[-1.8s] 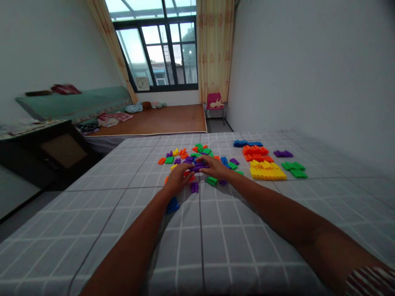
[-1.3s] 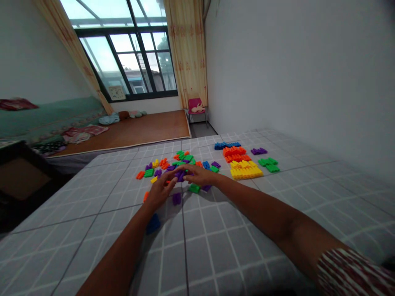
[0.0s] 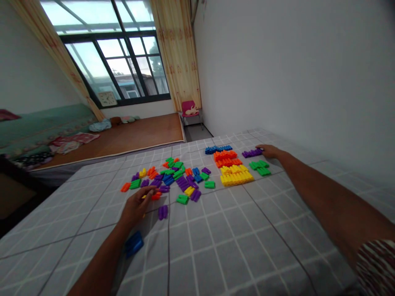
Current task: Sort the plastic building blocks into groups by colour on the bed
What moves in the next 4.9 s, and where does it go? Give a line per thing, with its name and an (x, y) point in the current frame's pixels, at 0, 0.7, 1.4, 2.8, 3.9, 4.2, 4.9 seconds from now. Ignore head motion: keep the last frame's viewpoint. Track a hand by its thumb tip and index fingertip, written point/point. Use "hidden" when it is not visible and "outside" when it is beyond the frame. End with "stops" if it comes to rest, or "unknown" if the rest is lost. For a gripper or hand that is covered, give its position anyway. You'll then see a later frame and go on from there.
left hand: (154, 192)/(156, 189) (151, 196)/(156, 190) (170, 190)/(172, 182) (151, 189)/(157, 184) (157, 195)/(164, 190) (165, 193)/(172, 187) (167, 192)/(174, 190)
right hand: (263, 153)/(256, 148) (184, 189)/(178, 187) (182, 190)/(176, 188) (194, 167)/(187, 164) (195, 174)/(192, 173) (190, 184)/(184, 185) (180, 187)/(177, 186)

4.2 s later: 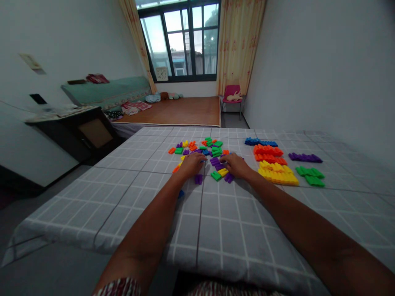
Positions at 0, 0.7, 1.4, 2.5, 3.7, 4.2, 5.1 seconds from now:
purple building block: hidden (212, 162) (256, 140) (299, 161) stops
purple building block: (180, 146) (180, 146) (180, 146) (180, 146) (190, 140) (239, 153) (313, 154)
left hand: (202, 163)/(208, 161) (204, 164)/(209, 164) (202, 163)/(207, 164) (203, 162)/(207, 162) (191, 141)/(189, 139) (235, 154)/(234, 152) (210, 161)/(212, 160)
right hand: (225, 164)/(219, 163) (215, 163)/(212, 162) (258, 141)/(257, 134) (302, 155)/(305, 157) (233, 169)/(230, 169) (241, 157)/(236, 146) (319, 157)/(310, 151)

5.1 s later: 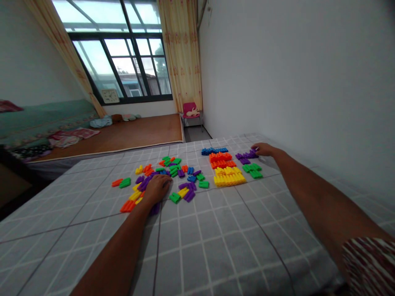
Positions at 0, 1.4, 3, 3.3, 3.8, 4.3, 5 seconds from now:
purple building block: hidden hidden hidden (207, 151) (252, 158) (252, 159) (252, 162)
left hand: (169, 184)/(173, 182) (145, 189)/(149, 185) (141, 185)/(144, 185) stops
right hand: (257, 154)/(251, 151) (177, 179)/(176, 177) unknown

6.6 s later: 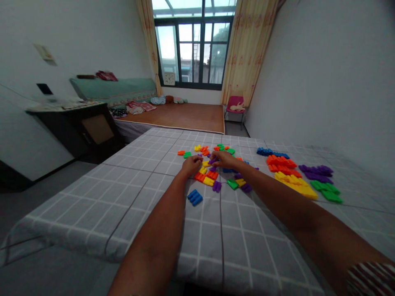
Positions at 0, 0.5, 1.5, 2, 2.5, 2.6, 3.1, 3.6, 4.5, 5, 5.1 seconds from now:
purple building block: (212, 162) (280, 149) hidden hidden hidden hidden hidden hidden hidden hidden hidden
purple building block: hidden hidden hidden (227, 153) (227, 154) (229, 152) (306, 156) (325, 169) hidden hidden hidden
right hand: (213, 166)/(211, 162) (279, 153)/(278, 149) (287, 151)/(285, 151) (230, 151)/(226, 150) (228, 158)/(228, 153) (231, 156)/(231, 152) (305, 158)/(308, 157) (327, 173)/(329, 174) (247, 167)/(243, 167) (218, 161)/(214, 156) (222, 157)/(219, 154)

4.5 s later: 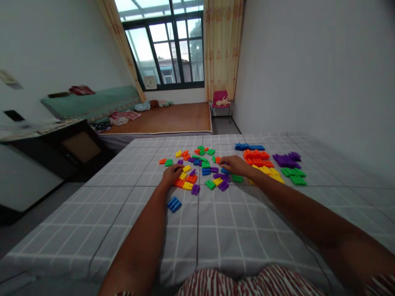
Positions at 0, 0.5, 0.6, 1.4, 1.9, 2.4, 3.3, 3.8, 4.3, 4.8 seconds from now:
purple building block: hidden hidden hidden (235, 158) (298, 161) (296, 163) hidden hidden hidden hidden
blue building block: hidden hidden hidden (225, 170) (225, 170) (225, 170) (227, 167) (227, 165) (228, 157) (257, 140)
right hand: (222, 167)/(219, 167) (198, 165)/(195, 160) (201, 160)/(199, 157) (238, 160)/(235, 157) (300, 161)/(302, 162) (304, 150)/(301, 152) (221, 164)/(219, 162) (225, 170)/(227, 166) (229, 162)/(228, 156) (254, 143)/(254, 141)

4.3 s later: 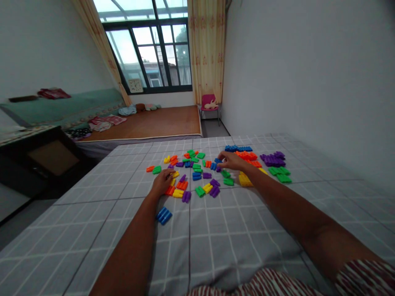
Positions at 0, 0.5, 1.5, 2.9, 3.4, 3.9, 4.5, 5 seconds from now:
blue building block: (218, 160) (245, 142) hidden hidden hidden hidden hidden hidden
blue building block: (197, 176) (197, 176) (197, 176) (195, 179) (198, 178) (233, 144) (234, 146) hidden
right hand: (220, 165)/(219, 159) (243, 144)/(243, 143) (215, 165)/(214, 162) (200, 183)/(192, 179) (201, 173)/(196, 169) (236, 146)/(229, 138) (237, 148)/(230, 141) (218, 149)/(214, 146)

